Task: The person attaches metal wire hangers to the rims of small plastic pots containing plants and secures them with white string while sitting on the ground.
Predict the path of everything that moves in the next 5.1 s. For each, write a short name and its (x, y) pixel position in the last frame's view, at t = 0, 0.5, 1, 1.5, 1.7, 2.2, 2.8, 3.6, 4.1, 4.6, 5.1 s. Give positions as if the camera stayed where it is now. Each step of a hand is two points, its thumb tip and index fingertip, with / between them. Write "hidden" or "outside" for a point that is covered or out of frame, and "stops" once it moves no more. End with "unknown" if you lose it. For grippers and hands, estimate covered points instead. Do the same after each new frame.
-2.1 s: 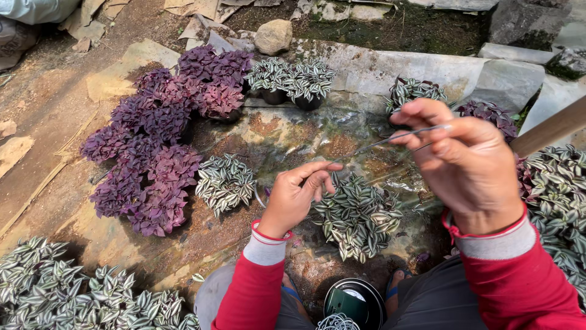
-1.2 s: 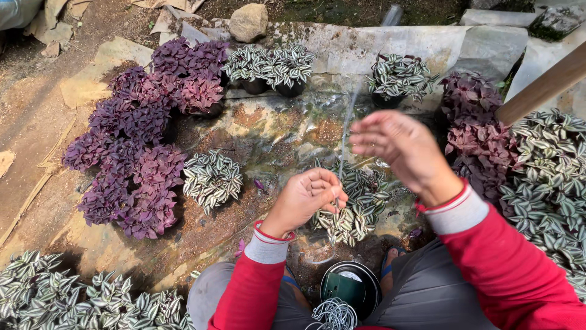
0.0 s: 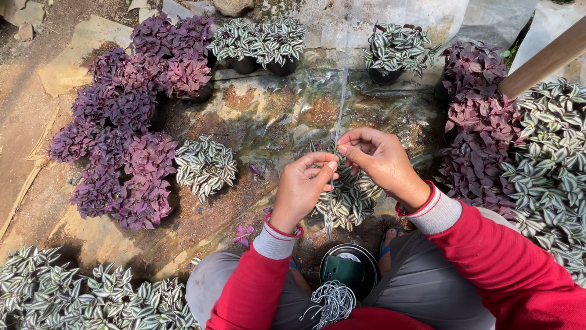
three-strand metal wire hanger: (342, 115) (344, 118) (342, 112) (354, 123) (356, 118) (339, 120) (343, 117) (311, 115) (353, 107) (349, 106) (380, 112)
left hand: (332, 166)/(335, 160) (335, 167)/(337, 166) (318, 157)/(319, 155) (342, 169)/(337, 150) (336, 165)/(332, 151) (332, 164)/(334, 155) (324, 157)/(322, 148) (278, 141)/(282, 135) (333, 175)/(322, 150) (335, 171)/(343, 161) (327, 162)/(312, 142)
right hand: (345, 149)/(342, 147) (344, 152)/(342, 153) (352, 149)/(350, 151) (348, 154)/(346, 157) (341, 155)/(338, 157) (353, 135)/(346, 139) (354, 136)/(343, 133) (365, 130)/(359, 131) (403, 94)/(398, 96) (369, 121)/(361, 115) (366, 124)/(362, 124)

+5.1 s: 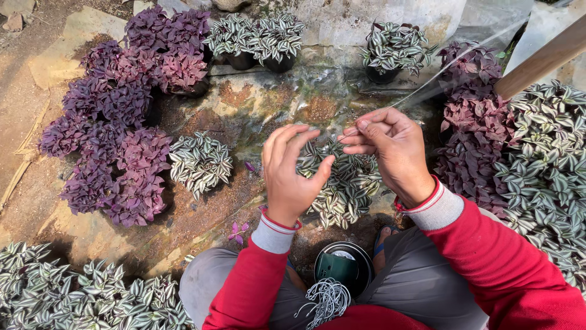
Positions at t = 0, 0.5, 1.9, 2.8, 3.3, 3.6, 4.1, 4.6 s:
three-strand metal wire hanger: (380, 110) (367, 104) (282, 95) (317, 104) (320, 104) (328, 107) (346, 107) (345, 99)
left hand: (326, 160)/(312, 139) (331, 154)/(328, 140) (291, 135)/(293, 123) (306, 146)/(308, 131) (306, 146)/(303, 137) (305, 145)/(302, 138) (308, 148)/(305, 136) (300, 143)/(299, 132)
right hand: (365, 122)/(361, 121) (367, 120)/(362, 122) outside (348, 102)/(344, 71) (332, 129)/(316, 117) (321, 139)/(308, 112) (317, 138)/(309, 134) (322, 136)/(314, 131)

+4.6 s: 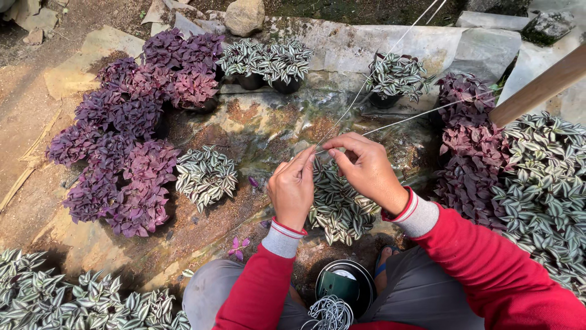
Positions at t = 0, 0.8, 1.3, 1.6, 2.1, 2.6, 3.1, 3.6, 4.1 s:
three-strand metal wire hanger: (357, 119) (360, 111) (362, 119) (346, 121) (357, 125) (384, 116) (375, 126) (360, 124) (359, 120)
left hand: (312, 157)/(312, 147) (318, 161)/(321, 154) (326, 167)/(326, 163) (312, 159)/(311, 155) (305, 157)/(302, 154) (305, 160)/(306, 154) (311, 158)/(310, 155) (317, 159)/(316, 155) (319, 164)/(318, 160)
right hand: (333, 152)/(327, 147) (336, 149)/(329, 143) (344, 144)/(335, 138) (361, 128)/(353, 117) (345, 143)/(339, 137) (382, 116)/(367, 114) (404, 105)/(383, 93) (338, 158)/(332, 153) (338, 153)/(331, 142)

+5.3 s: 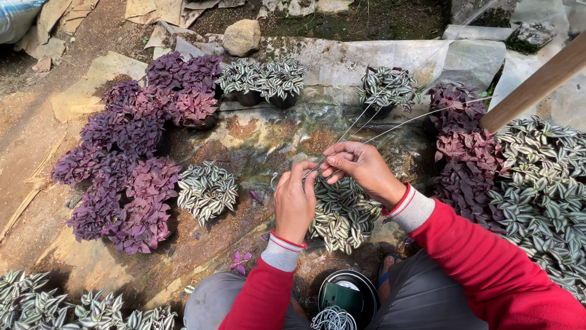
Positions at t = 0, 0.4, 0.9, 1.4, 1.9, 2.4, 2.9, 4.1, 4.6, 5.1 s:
three-strand metal wire hanger: (355, 130) (347, 130) (340, 131) (361, 132) (353, 138) (342, 143) (374, 149) (307, 137) (296, 143) (335, 158)
left hand: (313, 173)/(312, 166) (301, 171)/(299, 166) (287, 168)/(287, 162) (293, 171)/(294, 165) (296, 175)/(299, 175) (308, 190)/(311, 191) (320, 203)/(324, 206) (227, 148)/(216, 148) unknown
right hand: (332, 157)/(324, 154) (334, 157)/(324, 150) (443, 86)/(430, 81) (449, 82)/(448, 76) (485, 87)/(488, 88) (473, 69)/(452, 60) (492, 73)/(472, 75) (431, 155)/(429, 147) (381, 216)/(377, 211) (363, 238)/(371, 240)

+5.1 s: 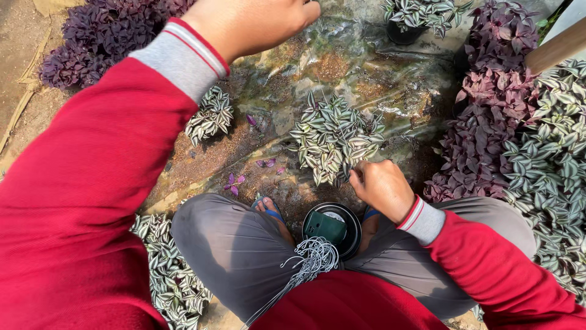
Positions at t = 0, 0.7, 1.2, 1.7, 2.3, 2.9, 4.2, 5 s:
three-strand metal wire hanger: (334, 82) (350, 73) (331, 77) (333, 76) (344, 71) (340, 35) (324, 32) (315, 35)
striped-leaf plant in black pot: (335, 140) (335, 140) (335, 140) (331, 124) (330, 110) (334, 106) (340, 107) (340, 110)
right hand: (351, 174)/(359, 177) (360, 172)/(366, 167) (352, 164)/(361, 161) (353, 165)/(362, 162) (360, 149)/(364, 145) (348, 113)/(345, 95) (352, 119)/(351, 97) (349, 121)/(347, 102)

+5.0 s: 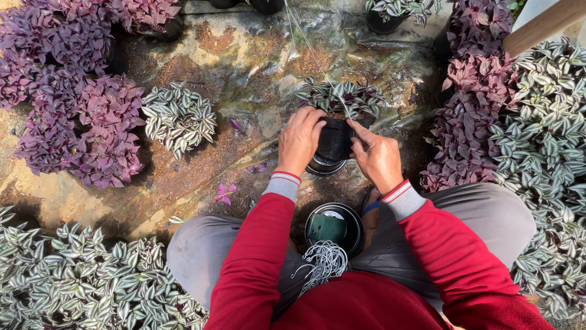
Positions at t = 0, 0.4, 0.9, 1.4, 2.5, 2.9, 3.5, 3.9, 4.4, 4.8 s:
three-strand metal wire hanger: (309, 46) (308, 47) (286, 52) (317, 46) (319, 49) (312, 45) (321, 41) (330, 41) (287, 46) (325, 34)
striped-leaf plant in black pot: (337, 119) (340, 116) (336, 118) (336, 116) (336, 109) (339, 109) (338, 106) (342, 105) stops
left hand: (323, 123)/(322, 114) (337, 140)/(339, 131) (322, 134)/(321, 125) (335, 132)/(334, 116) (334, 129)/(338, 116) (335, 130)/(338, 118) (343, 136)/(340, 117) (345, 135)/(342, 123) (347, 135)/(342, 126) (342, 131)/(341, 123)
right hand: (353, 138)/(349, 118) (352, 130)/(349, 114) (352, 129)/(347, 114) (349, 131)/(349, 114) (344, 133)/(347, 116) (344, 133)/(346, 115) (343, 125)/(349, 109) (345, 125)/(349, 108) (352, 130)/(353, 118) (350, 141)/(347, 131)

